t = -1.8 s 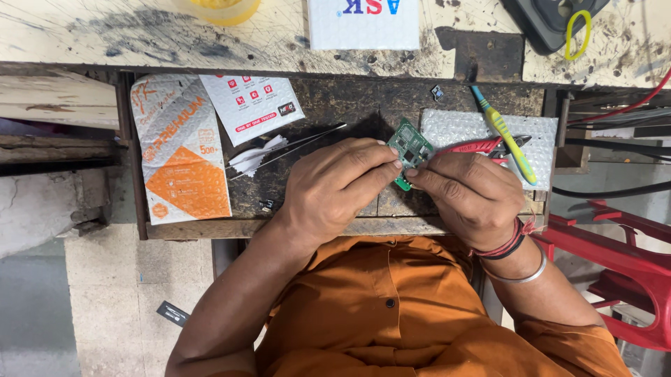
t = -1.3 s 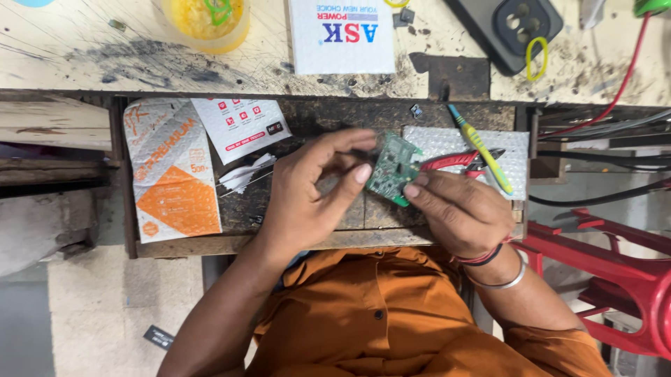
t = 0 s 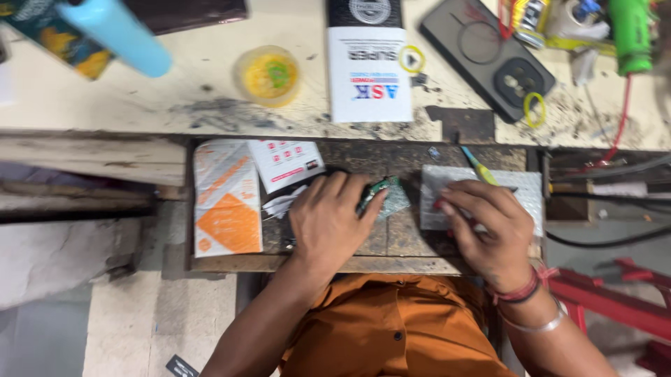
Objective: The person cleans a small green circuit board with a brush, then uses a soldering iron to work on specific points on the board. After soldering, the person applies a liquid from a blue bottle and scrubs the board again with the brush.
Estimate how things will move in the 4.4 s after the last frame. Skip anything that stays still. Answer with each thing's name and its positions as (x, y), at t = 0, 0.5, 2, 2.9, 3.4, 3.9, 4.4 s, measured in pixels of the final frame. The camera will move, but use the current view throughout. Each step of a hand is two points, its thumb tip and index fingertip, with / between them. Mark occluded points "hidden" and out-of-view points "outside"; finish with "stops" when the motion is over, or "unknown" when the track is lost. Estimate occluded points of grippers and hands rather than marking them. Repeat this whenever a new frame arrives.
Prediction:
small green circuit board: (386, 197) (369, 196) (388, 202) (391, 201) stops
blue squeeze bottle with black nozzle: (115, 31) (103, 25) (472, 223) (473, 219) (500, 214) (510, 212) outside
left hand: (383, 191)/(362, 185) (134, 28)/outside (366, 239)/(398, 168) (372, 238)/(398, 168) (373, 239)/(397, 168) (374, 235)/(400, 165) (376, 229)/(412, 181)
right hand: (447, 205)/(446, 192) (470, 211)/(470, 203) (495, 241)/(477, 209) (495, 241)/(479, 208) (510, 225)/(511, 204) (502, 233)/(535, 186) (648, 131)/outside

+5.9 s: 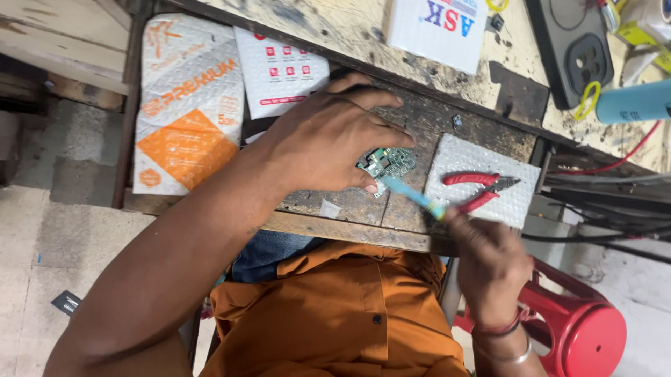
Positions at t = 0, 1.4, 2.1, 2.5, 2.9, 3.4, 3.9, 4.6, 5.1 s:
small green circuit board: (386, 165) (329, 166) (340, 164) (341, 165) (341, 165) (335, 169) (340, 161) (327, 157) (334, 151)
blue and yellow-green toothbrush: (436, 210) (412, 202) (396, 222) (395, 227) (395, 225) (413, 196) (387, 214) (400, 196) (383, 203)
left hand: (368, 192)/(413, 144) (311, 196)/(349, 130) (320, 198)/(360, 134) (318, 199)/(359, 134) (318, 200)/(358, 136) (318, 201)/(356, 137) (315, 197)/(352, 133) (305, 183)/(345, 132) (310, 173)/(346, 126)
right hand: (464, 223)/(455, 206) (377, 229)/(373, 204) (383, 246)/(383, 214) (389, 253)/(381, 217) (388, 252)/(382, 215) (382, 239)/(384, 204) (376, 247)/(373, 208) (381, 229)/(386, 193) (366, 234)/(374, 191)

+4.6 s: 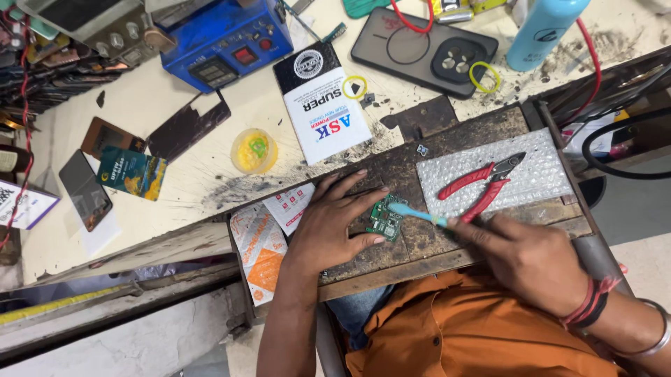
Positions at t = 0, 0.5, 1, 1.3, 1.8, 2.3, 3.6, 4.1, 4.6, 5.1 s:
small green circuit board: (387, 217) (391, 209) (391, 203) (393, 197) (396, 200) (400, 205) (399, 211) stops
blue and yellow-green toothbrush: (440, 221) (439, 229) (439, 207) (434, 218) (447, 191) (446, 229) (440, 228) (461, 208) (457, 231) (456, 241)
left hand: (382, 245)/(389, 191) (384, 236)/(388, 186) (384, 228)/(386, 186) (385, 223)/(388, 183) (388, 222)/(392, 180) (392, 236)/(396, 182) stops
right hand: (478, 251)/(454, 218) (473, 262)/(447, 221) (467, 239)/(442, 213) (469, 229)/(443, 206) (470, 238)/(450, 203) (488, 245)/(456, 220) (489, 243)/(453, 221) (491, 252)/(463, 219) (498, 252)/(465, 227) (509, 254)/(467, 227)

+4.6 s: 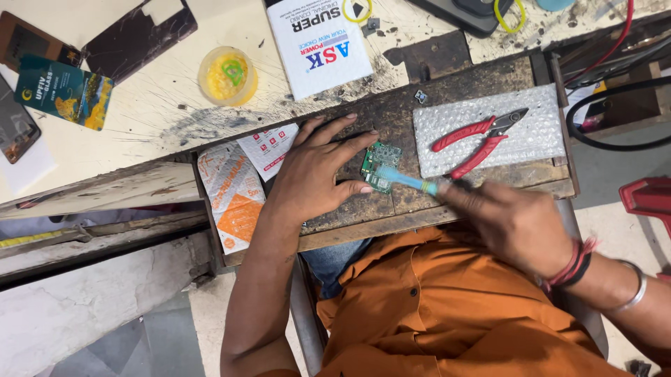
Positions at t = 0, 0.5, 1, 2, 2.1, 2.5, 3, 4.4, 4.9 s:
small green circuit board: (381, 167) (381, 165) (381, 167) (381, 166) (381, 168) (380, 167) (383, 166) (406, 129) (408, 115)
blue and yellow-green toothbrush: (435, 188) (432, 198) (442, 176) (429, 179) (435, 164) (436, 162) (427, 183) (454, 147) (456, 137)
left hand: (370, 196)/(375, 137) (369, 194)/(374, 135) (369, 197)/(376, 138) (369, 195)/(376, 135) (369, 195)/(376, 135) (370, 195)/(376, 136) (371, 196)/(378, 136) (398, 159)/(406, 102) (398, 145)/(407, 90)
right hand: (471, 210)/(445, 185) (481, 213)/(446, 185) (474, 205)/(449, 179) (472, 199)/(439, 172) (470, 195)/(439, 171) (462, 194)/(438, 168) (463, 208)/(435, 182) (477, 150)/(453, 131) unknown

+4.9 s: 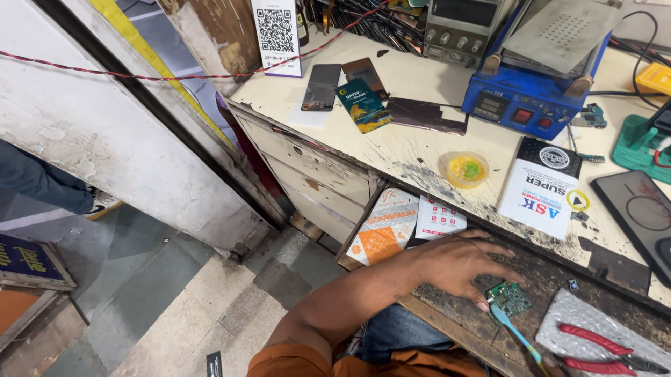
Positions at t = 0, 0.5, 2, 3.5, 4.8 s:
small green circuit board: (507, 299) (507, 299) (477, 305) stops
blue and yellow-green toothbrush: (534, 357) (537, 353) (531, 354) (507, 349) (514, 351)
left hand: (480, 314)/(522, 281) (479, 316)/(522, 283) (453, 316)/(496, 284) stops

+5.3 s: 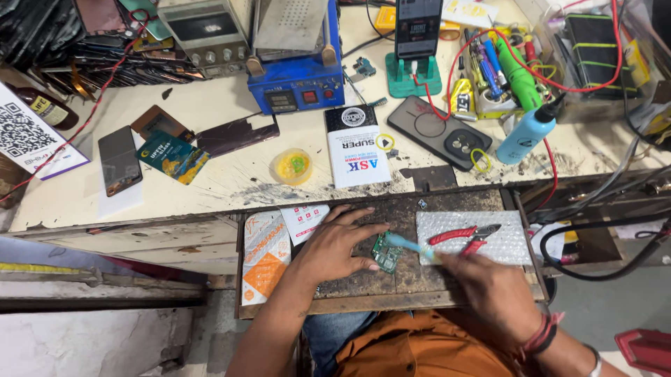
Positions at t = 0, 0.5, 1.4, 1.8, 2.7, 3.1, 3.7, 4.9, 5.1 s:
blue and yellow-green toothbrush: (430, 252) (430, 251) (430, 253) (425, 274) (433, 291) (438, 271) (441, 269) (431, 286) (432, 276)
left hand: (376, 274)/(387, 227) (375, 273)/(386, 225) (374, 275)/(386, 226) (374, 276)/(386, 228) (377, 285)/(388, 234) (378, 287)/(390, 235) (376, 286)/(386, 235) stops
right hand: (454, 286)/(436, 257) (450, 286)/(434, 257) (450, 285)/(432, 260) (448, 308)/(436, 271) (473, 311)/(447, 282) (465, 297)/(446, 273) (471, 304)/(443, 278) stops

